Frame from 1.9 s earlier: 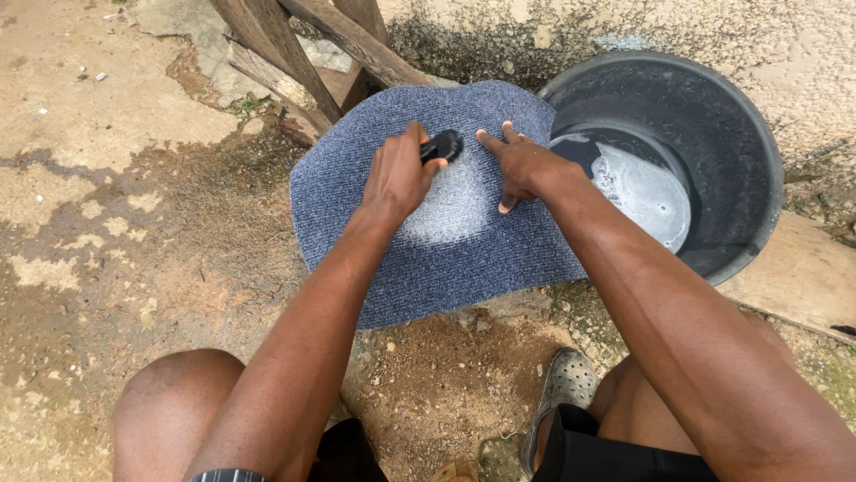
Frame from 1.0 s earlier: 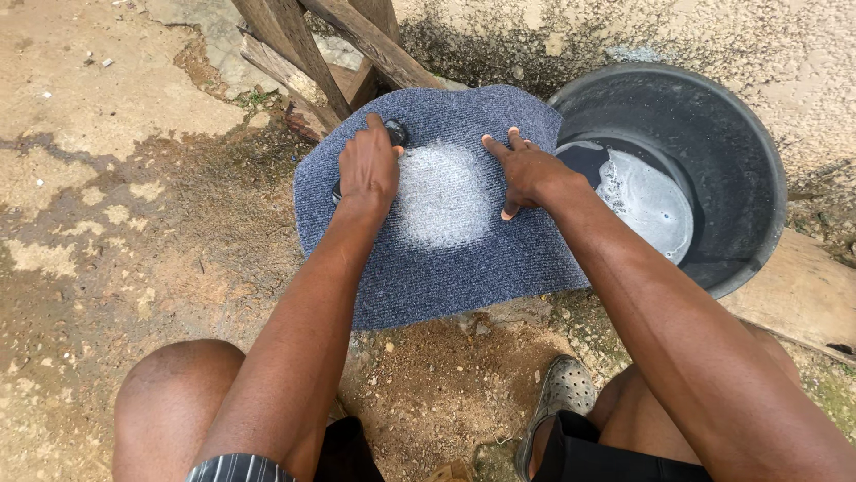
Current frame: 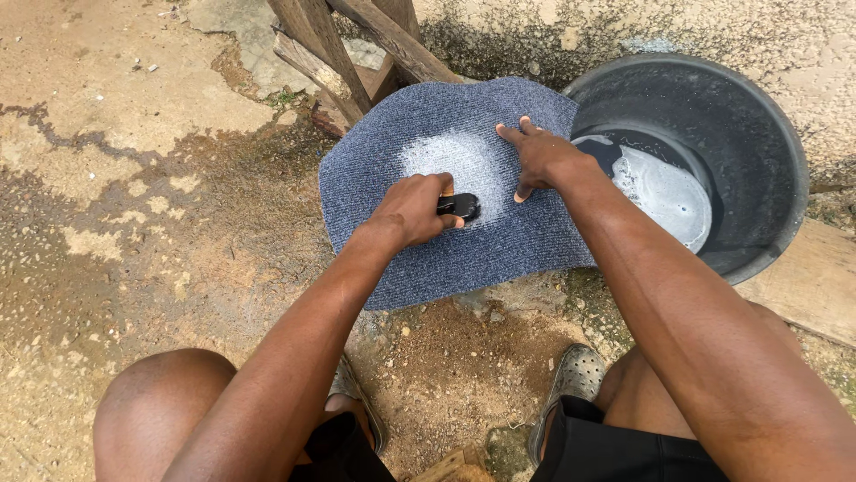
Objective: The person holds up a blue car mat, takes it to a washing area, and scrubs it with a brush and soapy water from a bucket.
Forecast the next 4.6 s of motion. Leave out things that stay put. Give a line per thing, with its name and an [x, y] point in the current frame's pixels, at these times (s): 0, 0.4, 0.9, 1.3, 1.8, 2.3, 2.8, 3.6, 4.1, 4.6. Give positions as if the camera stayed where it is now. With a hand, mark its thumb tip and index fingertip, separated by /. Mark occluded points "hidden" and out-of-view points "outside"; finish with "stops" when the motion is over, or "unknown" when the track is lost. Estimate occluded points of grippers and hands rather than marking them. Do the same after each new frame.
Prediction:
black scrub brush: [431, 208] [436, 192] [417, 134] [440, 163] [455, 200] [456, 197] [409, 137] [446, 206] [447, 201] [446, 159]
left hand: [459, 230]/[446, 203] [468, 211]/[453, 191] [448, 140]/[431, 117] [467, 162]/[453, 150] [474, 209]/[464, 198] [481, 217]/[470, 195] [440, 142]/[425, 116] [474, 220]/[463, 203] [476, 222]/[467, 198] [473, 173]/[469, 152]

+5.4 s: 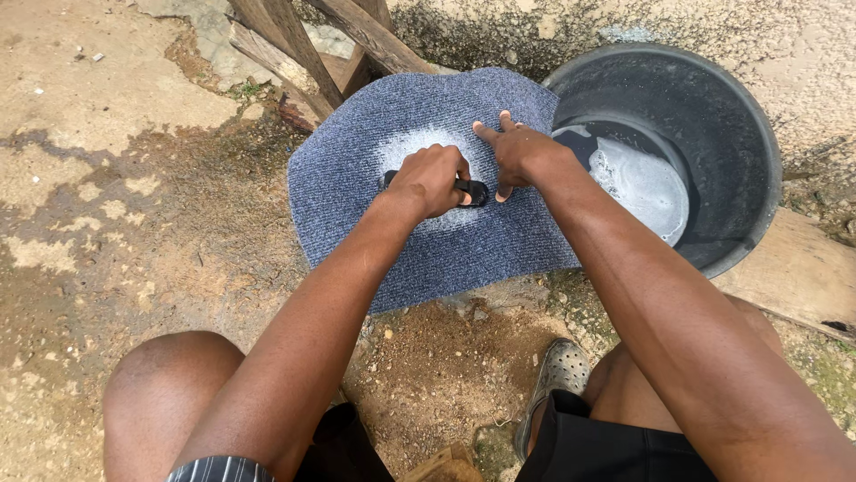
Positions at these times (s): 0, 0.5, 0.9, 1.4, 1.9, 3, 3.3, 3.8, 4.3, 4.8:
black scrub brush: [436, 187] [428, 210] [423, 169] [382, 148] [385, 209] [393, 146] [401, 141] [440, 179] [435, 217] [427, 181]
left hand: [461, 207]/[460, 190] [455, 238]/[457, 207] [450, 194]/[457, 167] [418, 149]/[403, 132] [415, 220]/[407, 204] [425, 156]/[420, 129] [433, 137]/[416, 118] [470, 197]/[460, 173] [453, 242]/[457, 213] [457, 205]/[456, 173]

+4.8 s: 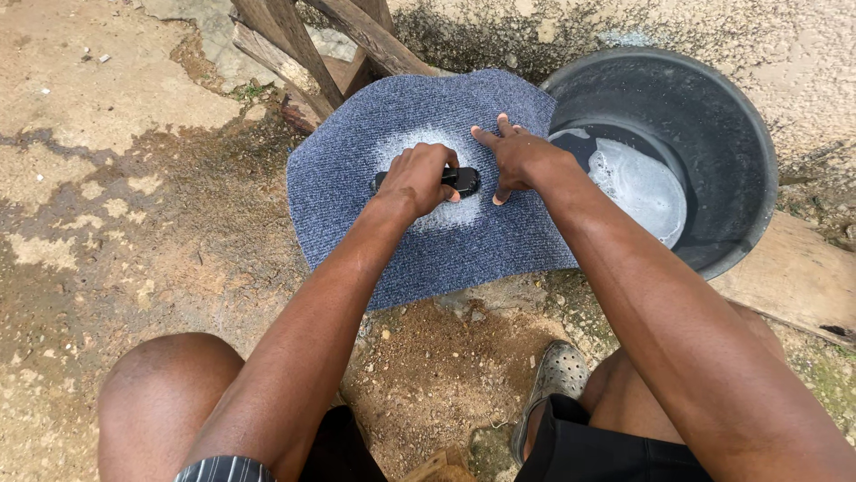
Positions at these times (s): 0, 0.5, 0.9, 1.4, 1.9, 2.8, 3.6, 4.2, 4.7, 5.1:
black scrub brush: [425, 182] [393, 131] [417, 160] [425, 206] [343, 182] [428, 176] [426, 137] [428, 195] [369, 206] [360, 158]
left hand: [455, 206]/[454, 174] [424, 129]/[419, 111] [451, 162]/[441, 157] [445, 233]/[455, 203] [371, 181]/[363, 165] [451, 197]/[463, 170] [452, 138]/[456, 111] [452, 219]/[461, 190] [396, 232]/[405, 201] [369, 155]/[365, 135]
right hand: [501, 206]/[472, 129] [499, 206]/[471, 130] [500, 205]/[471, 130] [496, 205]/[471, 129] [495, 202]/[472, 132] [500, 204]/[473, 136] [497, 209]/[486, 117] [500, 205]/[486, 117] [495, 204]/[481, 122] [495, 203]/[480, 125]

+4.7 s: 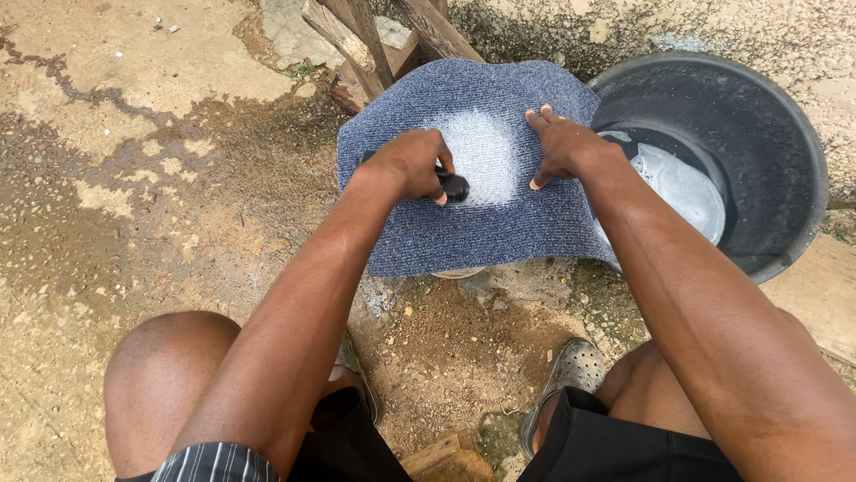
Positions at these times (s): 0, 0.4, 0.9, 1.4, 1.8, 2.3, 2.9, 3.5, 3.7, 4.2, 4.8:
black scrub brush: [416, 175] [410, 132] [463, 164] [453, 121] [458, 143] [449, 195] [466, 179] [444, 126] [450, 138] [494, 125] [695, 188]
left hand: [438, 203]/[449, 175] [419, 130]/[417, 111] [486, 172]/[474, 161] [468, 124]/[486, 111] [477, 149]/[488, 136] [462, 207]/[479, 197] [490, 196]/[492, 174] [458, 136]/[465, 100] [465, 152]/[470, 114] [496, 142]/[530, 45] [642, 185]/[679, 121]
right hand: [534, 190]/[529, 110] [533, 190]/[528, 113] [536, 191]/[527, 115] [537, 193]/[528, 115] [539, 192]/[528, 114] [540, 190]/[530, 114] [538, 192]/[524, 122] [537, 191]/[523, 122] [537, 189]/[523, 120] [521, 148]/[519, 114] [683, 201]/[714, 196]

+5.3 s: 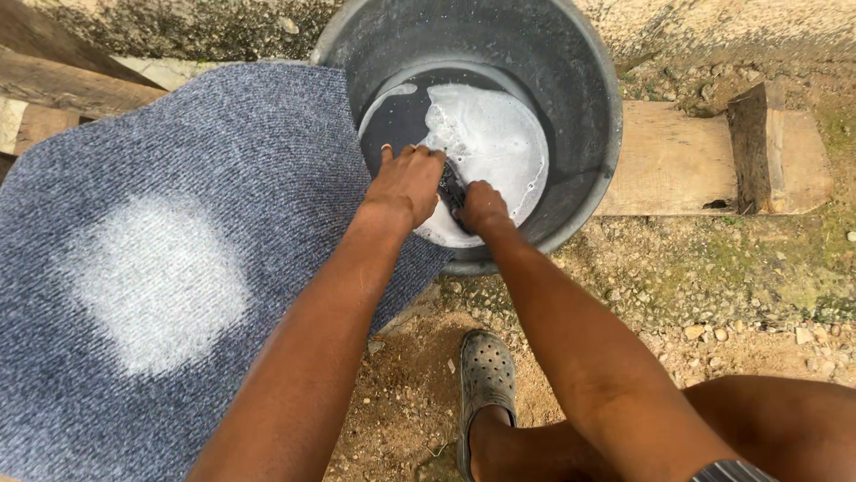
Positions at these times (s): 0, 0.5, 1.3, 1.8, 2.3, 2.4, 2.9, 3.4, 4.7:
black scrub brush: [456, 195] [453, 156] [239, 168] [238, 166] [261, 258] [271, 281] [231, 156] [273, 254] [274, 318]
left hand: [430, 195]/[434, 163] [367, 197]/[373, 153] [206, 303]/[132, 191] [234, 330]/[163, 190] [236, 328]/[157, 200] [236, 329]/[156, 203] [231, 360]/[152, 212] [234, 354]/[145, 208] [202, 374]/[123, 217]
right hand: [456, 211]/[473, 198] [444, 162]/[469, 151] [235, 181]/[296, 172] [225, 200]/[264, 167] [245, 283]/[306, 265] [257, 305]/[319, 284] [217, 184]/[264, 147] [267, 290]/[295, 249] [270, 363]/[209, 281]

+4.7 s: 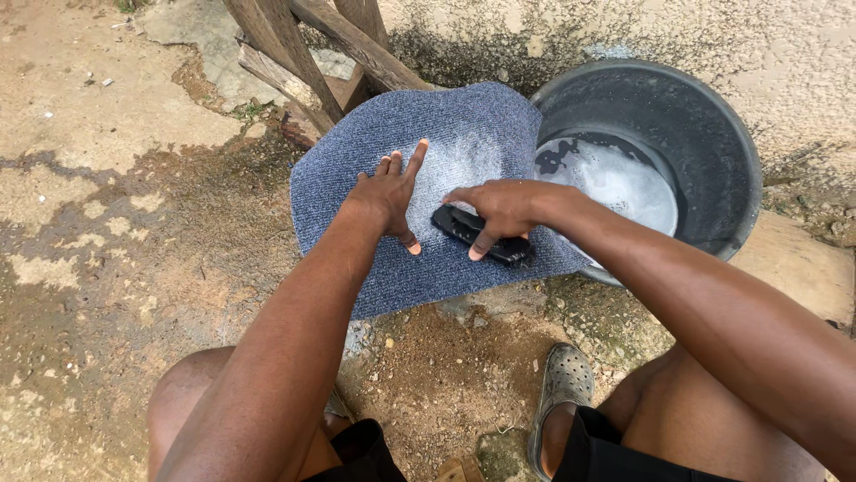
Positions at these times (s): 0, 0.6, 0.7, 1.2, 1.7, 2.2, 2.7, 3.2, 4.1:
black scrub brush: [481, 236] [503, 147] [501, 156] [500, 227] [512, 150] [509, 210] [504, 144] [484, 186] [449, 208]
left hand: [416, 256]/[423, 142] [420, 256]/[426, 145] [419, 255]/[425, 146] [419, 257]/[427, 144] [421, 256]/[425, 145] [422, 254]/[428, 144] [422, 256]/[430, 143] [422, 256]/[427, 144] [391, 253]/[395, 141]
right hand: [473, 260]/[446, 199] [489, 171]/[501, 108] [488, 179]/[499, 115] [489, 252]/[473, 183] [497, 172]/[502, 97] [498, 239]/[474, 170] [492, 173]/[499, 101] [477, 215]/[459, 141] [466, 225]/[442, 195]

